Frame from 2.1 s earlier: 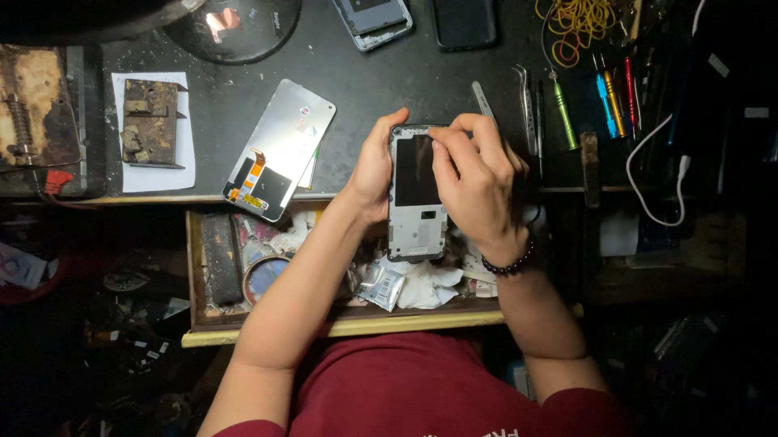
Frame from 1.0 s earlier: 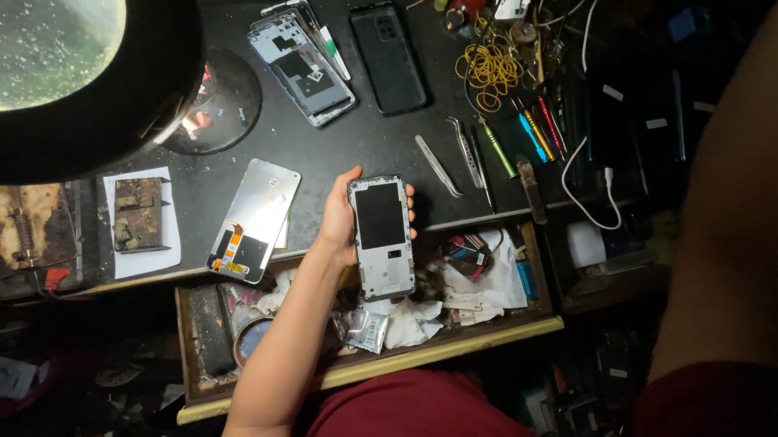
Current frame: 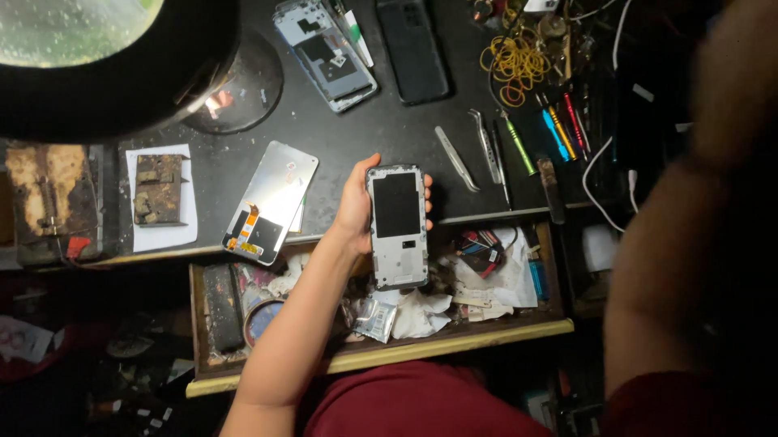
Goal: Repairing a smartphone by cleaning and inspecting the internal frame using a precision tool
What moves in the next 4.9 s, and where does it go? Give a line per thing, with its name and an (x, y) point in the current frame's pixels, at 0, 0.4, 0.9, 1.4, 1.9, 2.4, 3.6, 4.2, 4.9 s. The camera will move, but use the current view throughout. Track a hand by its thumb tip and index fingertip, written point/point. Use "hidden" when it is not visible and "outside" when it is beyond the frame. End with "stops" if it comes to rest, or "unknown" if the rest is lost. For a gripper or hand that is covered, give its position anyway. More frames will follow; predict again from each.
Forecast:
small metal scraper blade: hidden (390, 181) (388, 177) (383, 181) (378, 185) stops
left hand: (380, 156)/(430, 181) (373, 161)/(405, 182) (378, 166)/(392, 192) (385, 169)/(410, 193) (371, 163)/(398, 180) (371, 158)/(400, 182) (373, 167)/(396, 188) (375, 167)/(394, 190) (371, 164)/(392, 184)

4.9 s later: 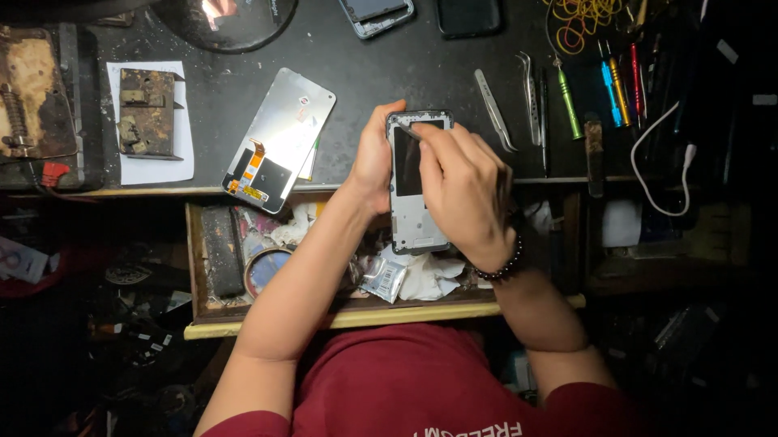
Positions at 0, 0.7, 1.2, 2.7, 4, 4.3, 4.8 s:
small metal scraper blade: (411, 132) (404, 143) (404, 151) (407, 159) (397, 177) (392, 163) (394, 158)
left hand: (403, 105)/(425, 131) (414, 102)/(444, 128) (416, 103)/(450, 129) (399, 99)/(458, 122) stops
right hand: (426, 139)/(413, 130) (424, 149)/(405, 143) (424, 157)/(407, 153) (412, 169)/(402, 153) (403, 182)/(390, 169) (400, 171)/(388, 160) (402, 168)/(387, 154)

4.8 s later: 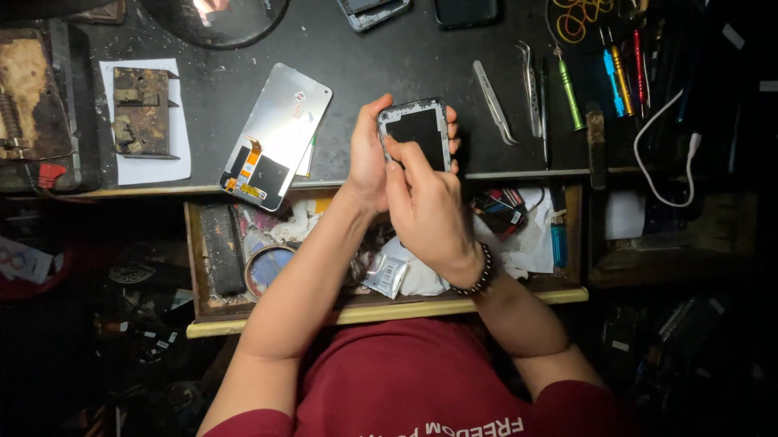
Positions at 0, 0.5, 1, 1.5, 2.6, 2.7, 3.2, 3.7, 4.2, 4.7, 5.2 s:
small metal scraper blade: (389, 154) (390, 149) (389, 153) (393, 162) (391, 139) (392, 145) (399, 157) (393, 171) (383, 170) (397, 171) (386, 153)
right hand: (397, 164)/(383, 150) (397, 157)/(383, 140) (398, 162)/(382, 151) (403, 170)/(385, 159) (399, 151)/(390, 139) (400, 155)/(390, 146) (399, 161)/(387, 126) (395, 165)/(385, 127) (389, 170)/(376, 145) (405, 179)/(390, 159) (394, 161)/(382, 145)

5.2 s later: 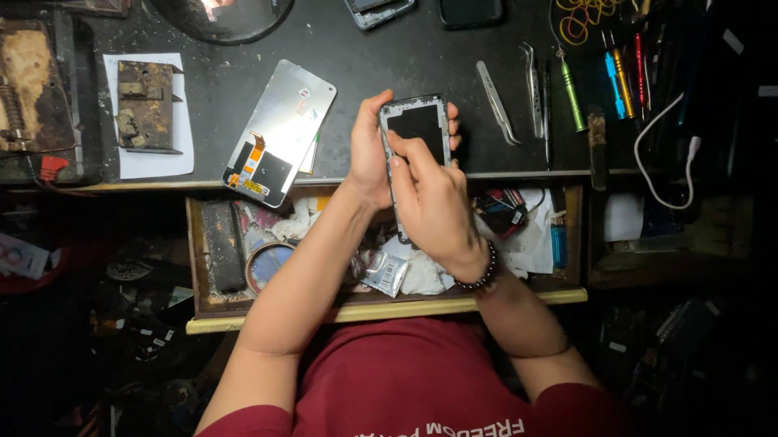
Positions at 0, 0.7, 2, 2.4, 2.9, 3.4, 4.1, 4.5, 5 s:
small metal scraper blade: (391, 149) (391, 164) (395, 142) (397, 168) (398, 162) (392, 141) (395, 136) (394, 155) (392, 173)
right hand: (399, 157)/(387, 141) (401, 173)/(385, 158) (402, 153)/(386, 144) (406, 174)/(390, 166) (403, 170)/(390, 162) (402, 150)/(388, 141) (402, 149)/(387, 140) (403, 164)/(388, 156) (402, 183)/(388, 174)

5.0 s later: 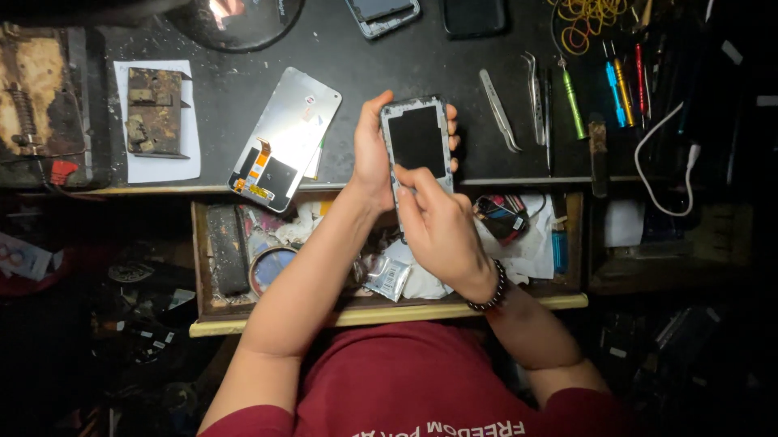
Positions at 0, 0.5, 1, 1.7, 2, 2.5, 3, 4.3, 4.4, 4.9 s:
small metal scraper blade: (396, 181) (412, 169) (410, 137) (398, 161) (399, 163) (396, 177) (402, 179) (400, 192) (400, 183) (399, 193)
right hand: (406, 190)/(393, 182) (427, 187)/(412, 171) (428, 149)/(413, 129) (412, 174)/(399, 152) (411, 179)/(398, 159) (409, 190)/(399, 167) (414, 192)/(403, 168) (415, 206)/(403, 183) (415, 197)/(404, 176) (414, 204)/(403, 181)

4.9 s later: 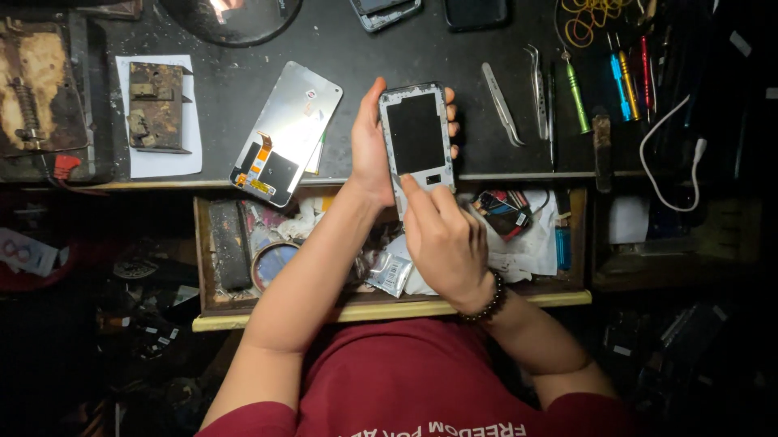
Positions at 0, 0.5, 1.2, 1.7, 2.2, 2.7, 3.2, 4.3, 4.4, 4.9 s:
small metal scraper blade: (400, 186) (406, 169) (398, 169) (404, 189) (404, 171) (405, 177) (402, 152) (397, 140) (396, 152) (415, 166)
right hand: (415, 197)/(404, 174) (420, 178)/(407, 158) (414, 188)/(400, 160) (413, 204)/(404, 174) (411, 187)/(402, 163) (409, 189)/(401, 170) (407, 169)/(399, 148) (404, 155)/(395, 128) (403, 166)/(394, 141) (421, 177)/(408, 154)

